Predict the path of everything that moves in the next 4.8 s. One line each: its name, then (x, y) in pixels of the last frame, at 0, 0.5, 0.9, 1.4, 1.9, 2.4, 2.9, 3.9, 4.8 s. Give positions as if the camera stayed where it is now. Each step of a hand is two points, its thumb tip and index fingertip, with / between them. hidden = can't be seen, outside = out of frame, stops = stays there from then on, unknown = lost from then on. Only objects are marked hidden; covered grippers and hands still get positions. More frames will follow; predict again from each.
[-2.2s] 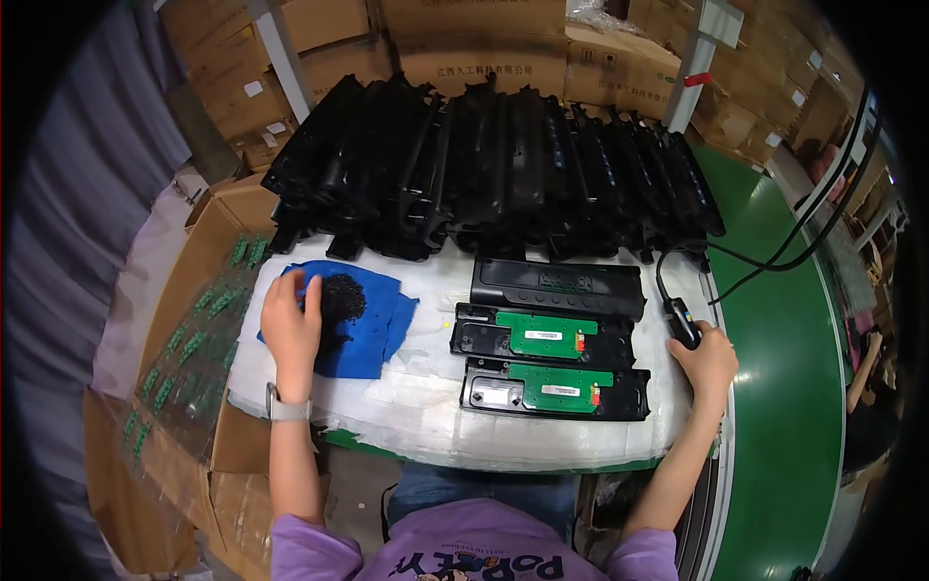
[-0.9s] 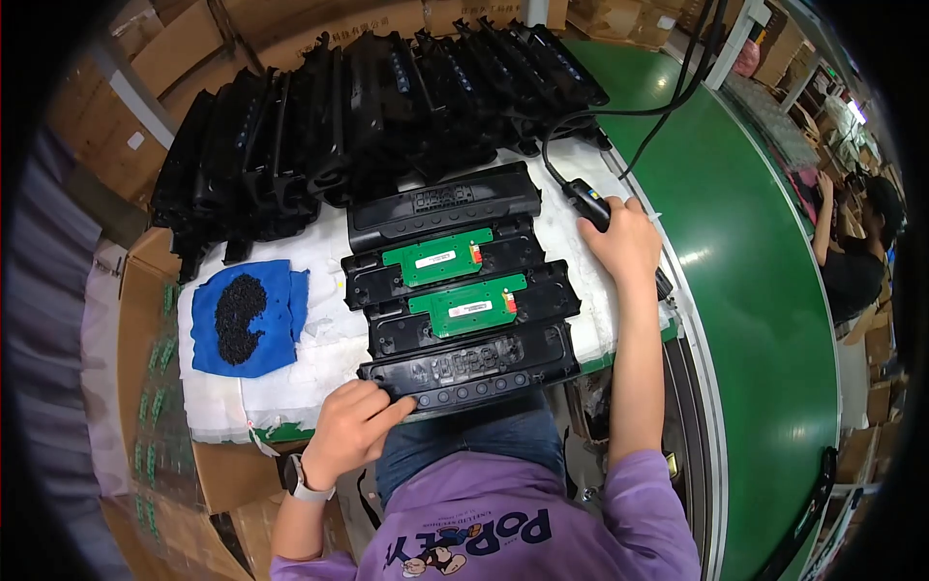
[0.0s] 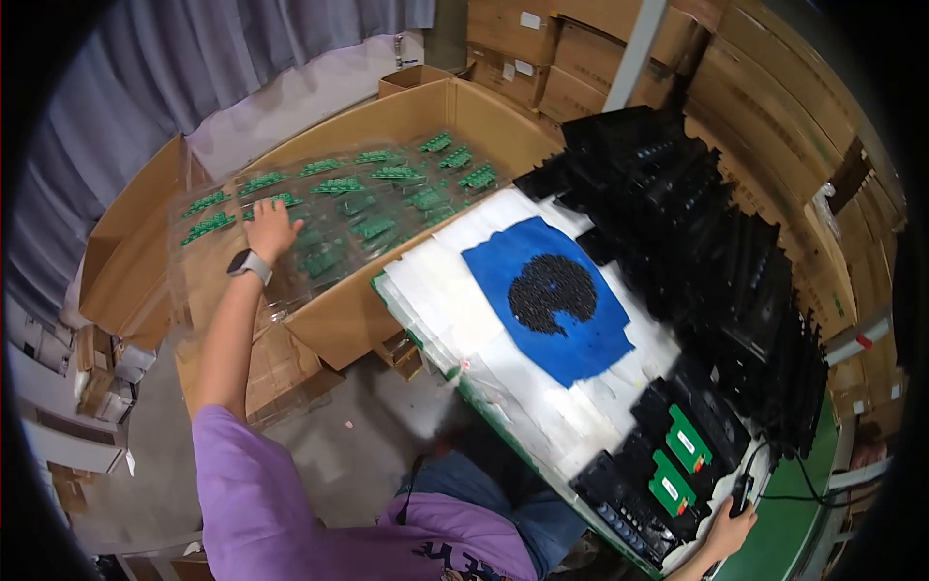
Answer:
black electric screwdriver: (739, 501) (737, 506) (754, 489) (736, 521) (736, 521) (736, 521) (731, 516) (835, 457) (809, 441)
green circuit board: (273, 206) (339, 198) (433, 194) (673, 481) (630, 521) stops
left hand: (290, 220)/(274, 200) (272, 204)/(267, 196) (424, 179)/(430, 178) (637, 499)/(666, 452) (586, 520)/(630, 488) (591, 516)/(620, 502) (554, 284)/(549, 279) (707, 413)/(707, 421) (689, 428)/(690, 427)
right hand: (733, 499)/(751, 500) (735, 504)/(753, 505) (749, 474)/(773, 465) (690, 508)/(694, 498) (655, 523)/(658, 516) (652, 525)/(667, 517) (718, 521)/(742, 514) (844, 462)/(843, 417) (817, 424)/(811, 408)

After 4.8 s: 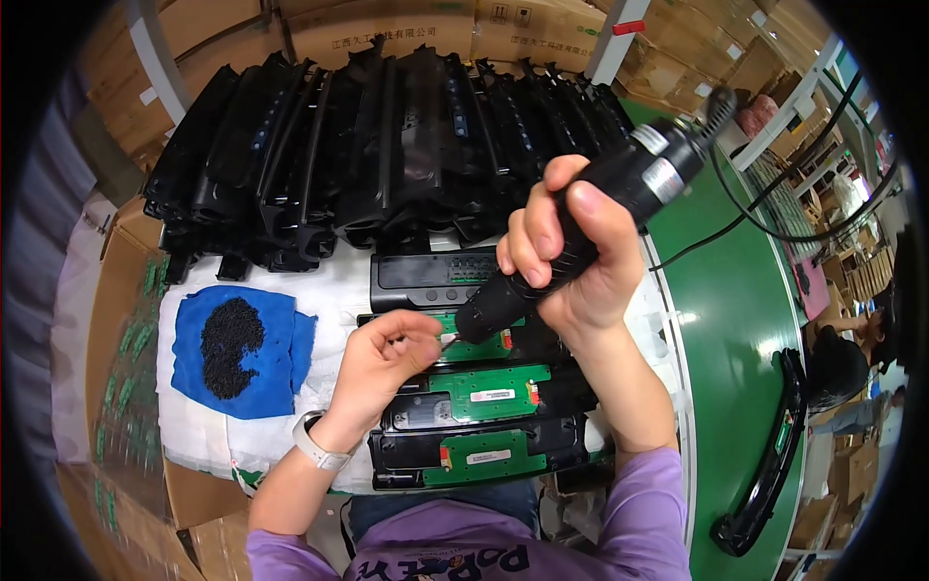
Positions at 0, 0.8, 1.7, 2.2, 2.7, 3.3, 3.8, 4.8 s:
black electric screwdriver: (584, 232) (534, 216) (602, 269) (591, 291) (593, 308) (569, 253) (562, 241) (506, 245)
left hand: (429, 339)/(436, 331) (388, 296)/(409, 310) (420, 326)/(426, 326) (415, 328)/(415, 338) (417, 333)/(417, 346) (431, 347)/(429, 349) (402, 316)/(414, 321) (382, 296)/(402, 293)
right hand: (581, 189)/(546, 177) (478, 236)/(488, 218) (663, 267)/(601, 218) (656, 303)/(597, 244) (649, 333)/(596, 264) (614, 194)/(570, 185) (568, 208)/(534, 194) (440, 275)/(453, 252)

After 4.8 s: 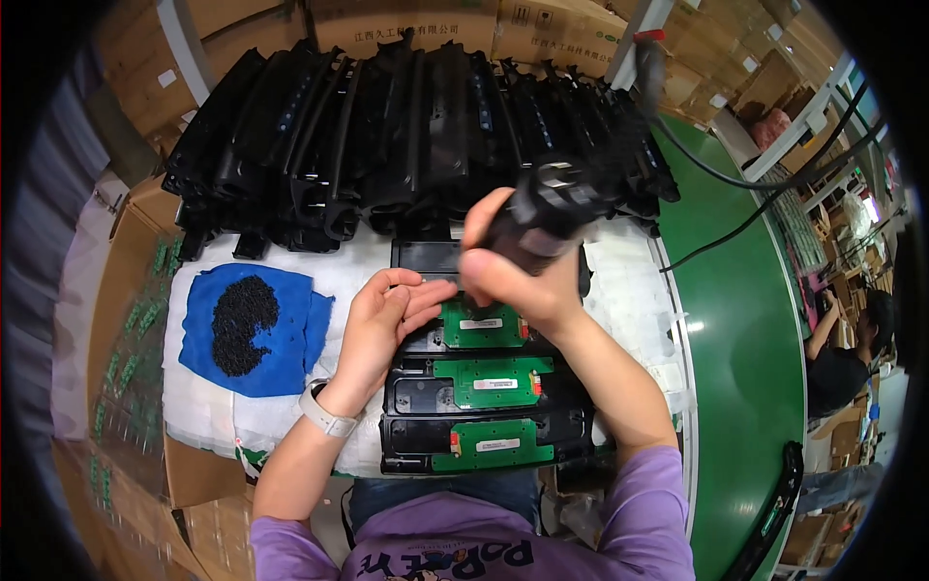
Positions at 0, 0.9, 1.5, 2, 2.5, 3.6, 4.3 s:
black electric screwdriver: (534, 229) (636, 263) (573, 238) (514, 264) (570, 243) (607, 243) (582, 221)
left hand: (402, 280)/(421, 278) (441, 319)/(443, 322) (403, 285)/(415, 285) (379, 271)/(392, 272) (403, 277)/(405, 283) (444, 317)/(450, 314) (404, 292)/(410, 287)
right hand: (468, 256)/(481, 235) (682, 258)/(632, 210) (534, 244)/(519, 225) (439, 302)/(454, 277) (515, 264)/(504, 234) (635, 204)/(596, 188) (528, 234)/(532, 219)

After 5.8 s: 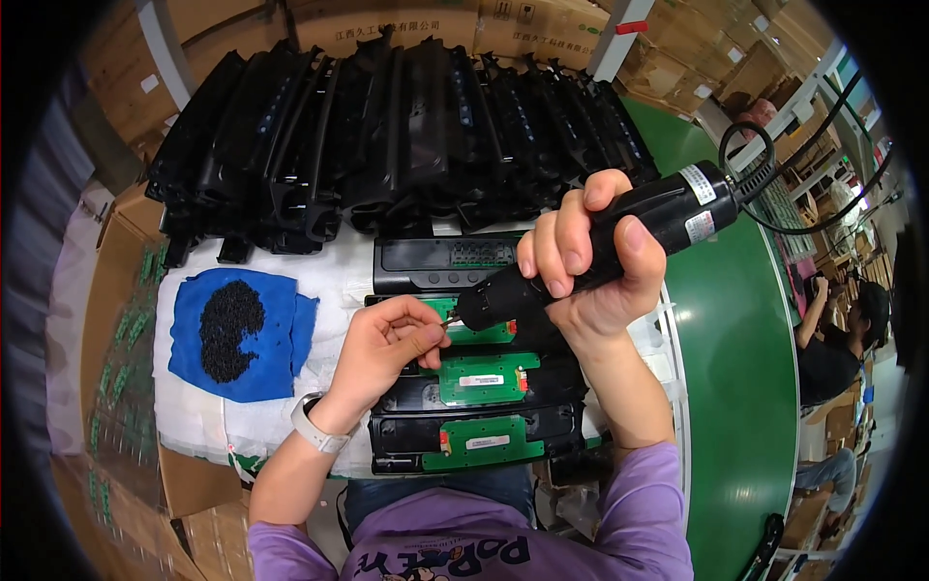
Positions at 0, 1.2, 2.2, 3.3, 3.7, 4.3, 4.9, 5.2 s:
black electric screwdriver: (595, 247) (528, 254) (597, 267) (597, 246) (618, 217) (611, 218) (632, 234) (654, 282)
left hand: (438, 327)/(440, 325) (407, 305)/(420, 298) (424, 315)/(450, 321) (446, 349)/(445, 331) (226, 338)/(209, 330) (220, 314)/(218, 313) (418, 293)/(431, 303) (446, 313)/(458, 320)
right hand: (647, 224)/(595, 194) (465, 288)/(478, 265) (649, 263)/(599, 220) (637, 208)/(598, 195) (581, 214)/(579, 202) (565, 216)/(569, 215) (592, 233)/(588, 214) (695, 262)/(656, 228)

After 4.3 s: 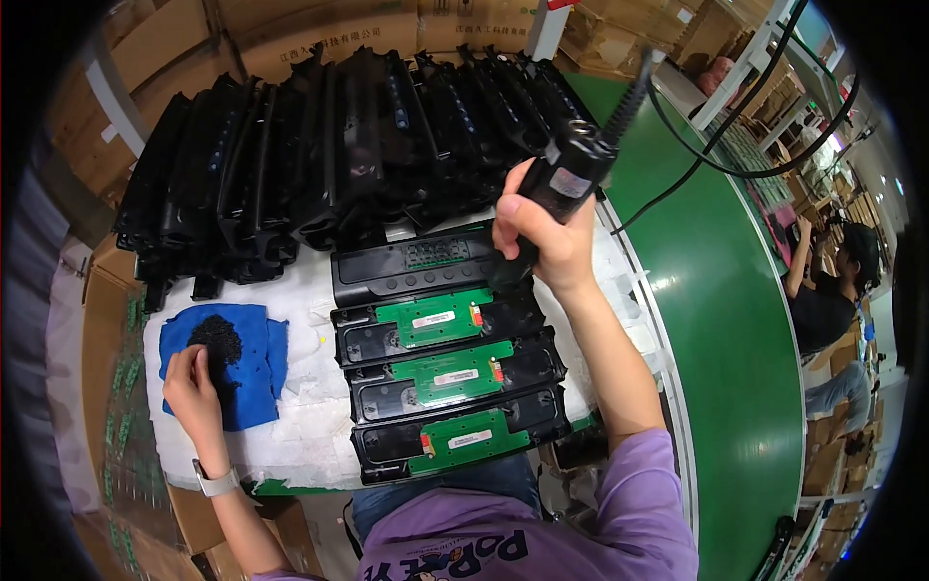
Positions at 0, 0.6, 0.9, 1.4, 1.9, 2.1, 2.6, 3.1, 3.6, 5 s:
black electric screwdriver: (552, 196) (571, 209) (595, 256) (578, 257) (564, 247) (561, 234) (523, 243) (547, 243) (570, 269) (385, 215)
left hand: (200, 350)/(199, 349) (376, 302)/(391, 310) (406, 317)/(419, 323) (424, 341)/(432, 341) (408, 328)/(419, 336) (362, 301)/(385, 323) (381, 314)/(389, 314) (385, 320)/(391, 308) (414, 348)/(420, 336) (330, 297)/(333, 301)
right hand: (503, 203)/(509, 200) (527, 215)/(523, 197) (638, 227)/(588, 199) (605, 232)/(557, 210) (587, 199)/(551, 195) (523, 234)/(515, 215) (463, 269)/(475, 247) (498, 255)/(496, 232) (605, 236)/(573, 217) (333, 246)/(342, 226)

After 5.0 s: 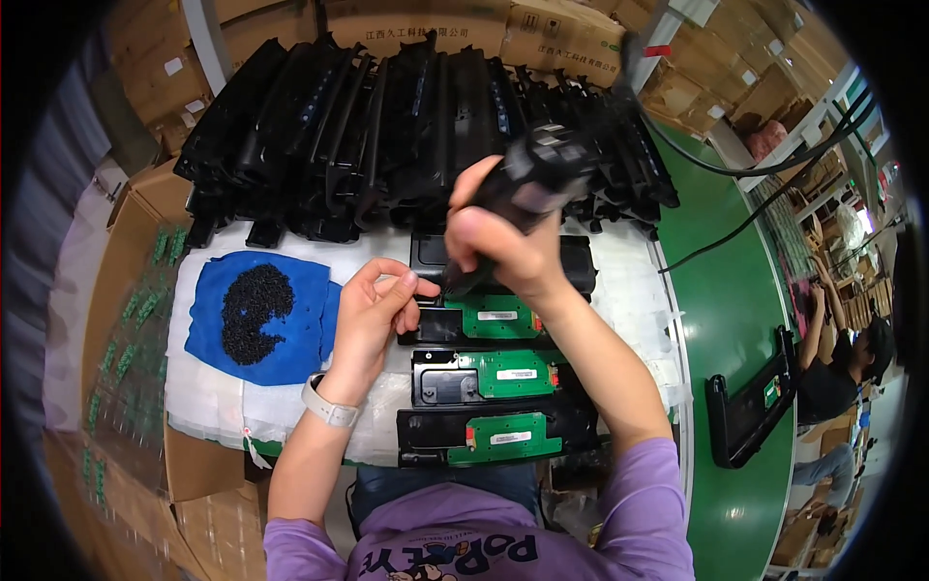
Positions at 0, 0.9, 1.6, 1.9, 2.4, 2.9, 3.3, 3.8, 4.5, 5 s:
black electric screwdriver: (515, 203) (620, 269) (579, 277) (567, 281) (649, 289) (649, 301) (641, 296) (560, 275) (513, 280) (638, 306)
left hand: (409, 269)/(409, 273) (463, 314)/(461, 321) (441, 306)/(446, 295) (444, 300)/(458, 303) (468, 318)/(470, 322) (476, 337)/(473, 338) (475, 335)/(470, 336) (355, 310)/(333, 283) (243, 299)/(238, 298) (406, 323)/(421, 330)
right hand: (463, 217)/(467, 202) (669, 230)/(632, 209) (522, 299)/(533, 281) (507, 307)/(520, 285) (697, 271)/(662, 240) (695, 282)/(667, 250) (684, 272)/(658, 241) (511, 280)/(509, 258) (446, 314)/(463, 294) (661, 312)/(624, 265)

